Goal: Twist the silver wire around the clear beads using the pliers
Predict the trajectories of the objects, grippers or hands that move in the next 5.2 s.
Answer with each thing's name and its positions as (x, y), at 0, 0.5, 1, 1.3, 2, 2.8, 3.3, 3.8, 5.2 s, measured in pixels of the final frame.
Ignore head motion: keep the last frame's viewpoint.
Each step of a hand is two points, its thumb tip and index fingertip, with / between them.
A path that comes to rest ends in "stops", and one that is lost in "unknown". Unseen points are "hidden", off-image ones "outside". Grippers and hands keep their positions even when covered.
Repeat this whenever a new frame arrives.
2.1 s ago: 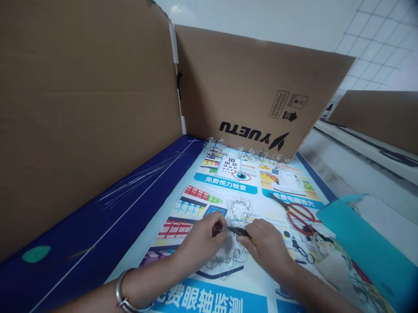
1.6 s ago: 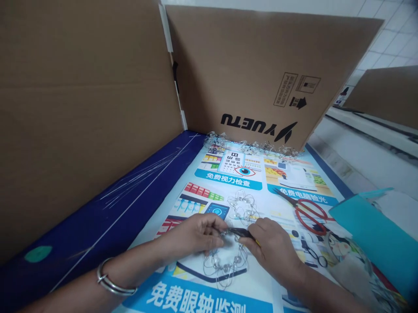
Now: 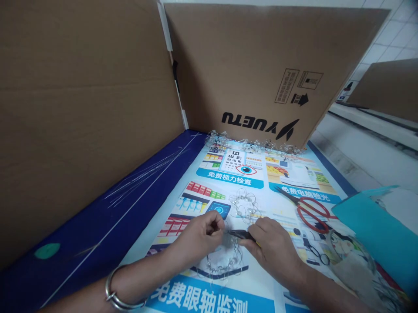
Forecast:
right hand: (242, 241)/(253, 241) (239, 242)/(250, 242) (240, 243)/(250, 243) (240, 243)/(251, 243) (241, 242)/(252, 244) (241, 241)/(253, 241) (243, 241)/(252, 239) (247, 240)/(249, 233) (241, 239)/(252, 241)

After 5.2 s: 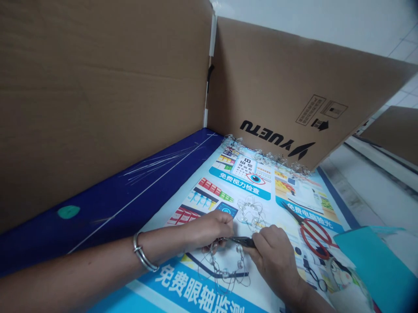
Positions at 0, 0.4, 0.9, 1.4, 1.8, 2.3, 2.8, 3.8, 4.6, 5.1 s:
black pliers with yellow grips: (249, 243) (248, 244) (249, 244) (248, 244) (247, 244) (249, 245) (249, 249) (250, 251) (249, 255) (250, 257)
left hand: (234, 235)/(230, 236) (234, 236)/(232, 239) (233, 236)/(230, 239) (234, 238)/(231, 240) (235, 236)/(230, 239) (239, 236)/(230, 242) (237, 240)/(231, 251) (232, 247)/(229, 253) (235, 232)/(230, 240) (237, 234)/(230, 241)
right hand: (247, 245)/(256, 249) (247, 247)/(256, 249) (249, 246)/(256, 249) (253, 246)/(255, 245) (244, 251)/(256, 253) (245, 253)/(257, 256) (247, 255)/(257, 257) (249, 258)/(259, 258) (249, 260)/(257, 261) (250, 264)/(256, 262)

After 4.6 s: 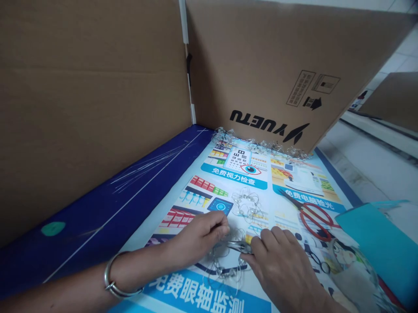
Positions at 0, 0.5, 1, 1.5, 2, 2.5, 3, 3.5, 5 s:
black pliers with yellow grips: (246, 248) (248, 249) (249, 248) (249, 245) (250, 243) (254, 238) (249, 245) stops
left hand: (228, 226)/(224, 235) (231, 228)/(224, 236) (231, 228)/(225, 235) (234, 230)/(228, 238) (235, 230)/(229, 238) (234, 233)/(229, 240) (235, 233)/(229, 241) (236, 231)/(229, 239) (234, 229)/(228, 237)
right hand: (247, 252)/(254, 252) (248, 256)/(254, 253) (249, 256)/(256, 254) (250, 250)/(256, 248) (250, 250)/(256, 248) (257, 244)/(265, 246) (249, 252)/(257, 250) stops

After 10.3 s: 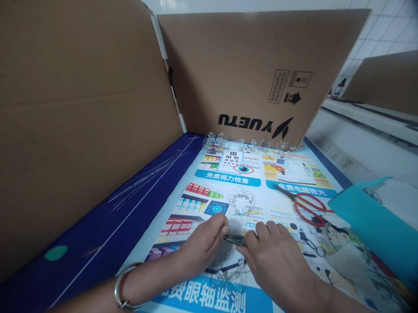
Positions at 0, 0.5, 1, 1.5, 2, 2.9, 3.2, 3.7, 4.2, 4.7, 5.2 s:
black pliers with yellow grips: (240, 241) (240, 241) (239, 241) (247, 241) (259, 247) (256, 250) (254, 250) (250, 250) (247, 251) (244, 254) (251, 248)
silver wire ring with clear beads: (226, 262) (227, 263) (227, 263) (230, 261) (226, 259) (229, 265) (229, 265) (226, 267) (223, 277) (221, 287) (223, 284)
left hand: (229, 226)/(225, 235) (228, 227)/(225, 235) (227, 226)/(224, 237) (228, 229)/(224, 238) (224, 231)/(222, 239) (227, 238)/(228, 240) (226, 240)/(231, 237) (226, 243)/(231, 245) (220, 244)/(225, 244) (220, 249)/(225, 255) (222, 246)/(225, 249)
right hand: (242, 247)/(249, 244) (242, 247)/(249, 245) (242, 247)/(249, 246) (251, 245)/(256, 245) (261, 253)/(266, 250) (258, 256)/(264, 255) (256, 255)/(262, 254) (254, 257)/(260, 255) (251, 259)/(258, 253) (247, 262)/(255, 254) (254, 257)/(262, 251)

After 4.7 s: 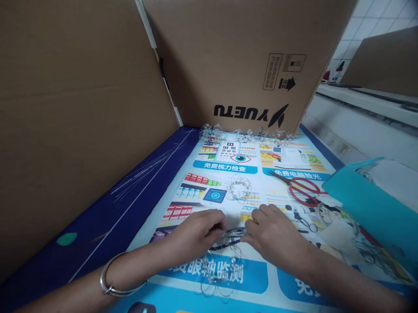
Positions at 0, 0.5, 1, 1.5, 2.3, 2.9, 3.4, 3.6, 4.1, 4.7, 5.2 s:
black pliers with yellow grips: (242, 232) (248, 227) (249, 238) (246, 242) (243, 238) (242, 238) (237, 240) (237, 240) (235, 242) (233, 244) (237, 243)
silver wire ring with clear beads: (220, 260) (222, 257) (223, 267) (224, 268) (230, 263) (232, 264) (230, 266) (227, 267) stops
left hand: (218, 228)/(223, 233) (220, 226)/(224, 228) (218, 231)/(223, 236) (218, 234)/(223, 238) (220, 231)/(216, 237) (218, 238)/(217, 247) (216, 238)/(220, 243) (217, 235)/(220, 240) (217, 237)/(217, 243) (214, 243)/(218, 247) (217, 239)/(218, 246)
right hand: (244, 239)/(252, 232) (251, 234)/(258, 229) (251, 242)/(263, 247) (250, 247)/(262, 251) (250, 244)/(260, 246) (249, 244)/(256, 244) (252, 244)/(251, 247) (254, 246)/(251, 247) (254, 251)/(250, 250) (250, 251)/(248, 249) (249, 249)/(254, 252)

